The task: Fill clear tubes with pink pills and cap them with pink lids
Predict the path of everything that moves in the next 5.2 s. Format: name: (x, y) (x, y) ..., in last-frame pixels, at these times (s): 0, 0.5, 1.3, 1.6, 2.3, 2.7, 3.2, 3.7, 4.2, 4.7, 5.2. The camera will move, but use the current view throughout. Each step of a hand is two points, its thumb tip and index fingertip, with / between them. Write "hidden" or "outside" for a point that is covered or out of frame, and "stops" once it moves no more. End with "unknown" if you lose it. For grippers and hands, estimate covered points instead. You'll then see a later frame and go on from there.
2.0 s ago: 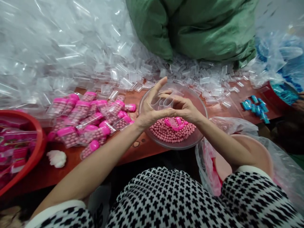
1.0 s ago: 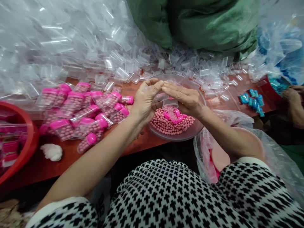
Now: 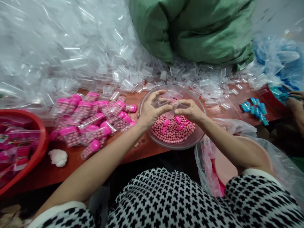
bunch of clear plastic tubes: (166, 101) (166, 100) (168, 114) (166, 113) (171, 119) (158, 116) (159, 112) (166, 111) (164, 113) hidden hidden
clear plastic tube: hidden hidden hidden hidden hidden hidden hidden hidden hidden (160, 106) (167, 112)
left hand: (175, 110)/(166, 93) (175, 108)/(159, 87) (169, 119)/(174, 93) unknown
right hand: (173, 113)/(171, 109) (169, 105)/(171, 93) (176, 132)/(156, 96) (165, 124)/(153, 103) (175, 125)/(173, 124) (156, 127)/(150, 121) (154, 126)/(154, 105) (159, 121)/(161, 102) (159, 123)/(160, 105) (172, 134)/(172, 136) (173, 108)/(167, 106)

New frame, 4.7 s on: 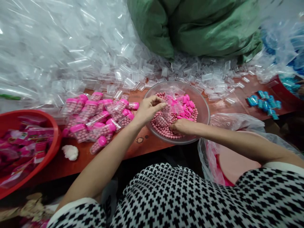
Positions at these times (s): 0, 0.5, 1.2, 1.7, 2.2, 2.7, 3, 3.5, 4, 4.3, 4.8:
clear plastic tube: (161, 102) (168, 108) (165, 107) (160, 100) (164, 104) (169, 104) (177, 105) (172, 106) (168, 109) (166, 110) (165, 113)
pink lid: hidden hidden hidden hidden (186, 115) (194, 108) (184, 107) (182, 106) (173, 104) (171, 105) (171, 110)
left hand: (170, 104)/(164, 104) (173, 113)/(173, 106) (167, 107)/(170, 102) (162, 98)/(160, 94) (165, 102)/(164, 97) (171, 103)/(170, 101) (178, 105)/(176, 102) (174, 106)/(174, 104) (175, 112)/(177, 107) (172, 113)/(174, 108) (174, 118)/(174, 123)
right hand: (175, 130)/(175, 132) (173, 103)/(168, 101) (182, 112)/(180, 109) (174, 108)/(173, 108) (187, 121)/(188, 118) (191, 113)/(194, 112) (182, 110)/(182, 109) (182, 108)/(180, 104) (174, 107)/(171, 105) (173, 110)/(173, 109) (173, 118)/(172, 112)

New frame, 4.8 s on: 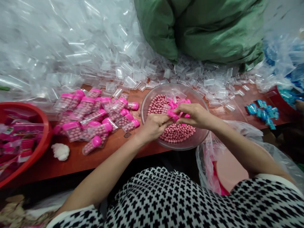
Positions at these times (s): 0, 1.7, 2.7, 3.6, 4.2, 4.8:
clear plastic tube: (167, 118) (95, 102) (95, 99) stops
pink lid: (173, 115) (99, 94) (97, 92) stops
clear plastic tube: hidden (166, 112) (173, 104) (174, 112) (176, 112) (171, 116)
pink lid: hidden hidden hidden (179, 106) (181, 105) (176, 114)
left hand: (175, 122)/(174, 127) (98, 101)/(94, 94) (177, 109)/(175, 97) (177, 114)/(175, 106) (175, 116)/(178, 107) (172, 118)/(177, 112)
right hand: (174, 122)/(172, 116) (171, 123)/(172, 119) (177, 105)/(176, 103) (174, 110)/(176, 104) (182, 108)/(178, 99) (179, 118)/(174, 113)

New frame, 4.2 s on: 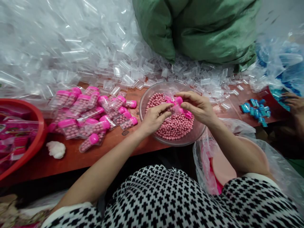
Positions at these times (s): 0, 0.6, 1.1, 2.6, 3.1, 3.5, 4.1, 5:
clear plastic tube: (174, 108) (169, 113) (165, 109) hidden (89, 91) stops
pink lid: (179, 101) (174, 110) (171, 106) hidden (92, 87) stops
clear plastic tube: hidden hidden hidden (164, 115) (172, 121) (179, 120) (176, 112) (171, 106)
right hand: (180, 105)/(175, 96) (176, 114)/(171, 109) (173, 111)/(170, 103) (168, 119)/(168, 117) (175, 129)/(175, 123) (178, 130)/(185, 125) (171, 91)/(173, 96) (177, 108)/(172, 106)

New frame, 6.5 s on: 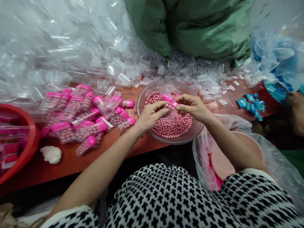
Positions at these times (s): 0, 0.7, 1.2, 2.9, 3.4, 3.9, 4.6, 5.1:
clear plastic tube: (171, 111) (167, 111) (166, 112) hidden (82, 96) stops
pink lid: (174, 104) (172, 106) (171, 110) hidden (85, 88) stops
clear plastic tube: hidden hidden hidden (163, 112) (165, 102) (170, 103) (163, 103) (166, 108)
pink lid: hidden hidden hidden hidden hidden (185, 101) (183, 100) (174, 104)
right hand: (174, 110)/(175, 104) (170, 114)/(173, 106) (171, 115)/(171, 110) (165, 118)/(164, 111) (167, 106)/(170, 106) (186, 103)/(185, 103) (171, 105)/(175, 97) (176, 107)/(176, 105)

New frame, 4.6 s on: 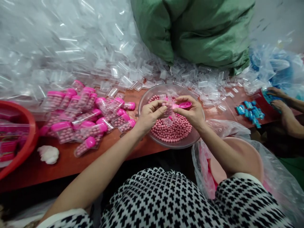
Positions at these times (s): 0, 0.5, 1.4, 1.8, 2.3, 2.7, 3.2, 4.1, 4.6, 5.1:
clear plastic tube: (167, 108) (169, 112) (170, 119) (165, 114) (168, 116) (163, 111) (110, 103) stops
pink lid: (185, 105) (177, 109) (175, 119) (170, 111) (173, 113) (167, 107) (113, 96) stops
clear plastic tube: hidden hidden hidden hidden hidden hidden (165, 118) (162, 115) (173, 112) (169, 108)
left hand: (172, 108)/(169, 105) (173, 111)/(173, 108) (173, 121)/(178, 117) (170, 114)/(172, 109) (171, 115)/(174, 110) (164, 109)/(167, 105) (116, 95)/(111, 92) (158, 113)/(162, 105) (176, 117)/(175, 110) (175, 113)/(171, 106)
right hand: (173, 109)/(177, 102) (177, 111)/(177, 110) (177, 121)/(178, 122) (171, 116)/(170, 110) (176, 109)/(168, 114) (162, 100)/(159, 107) (169, 122)/(167, 124) (163, 124)/(162, 119) (175, 117)/(172, 109) (187, 113)/(180, 104)

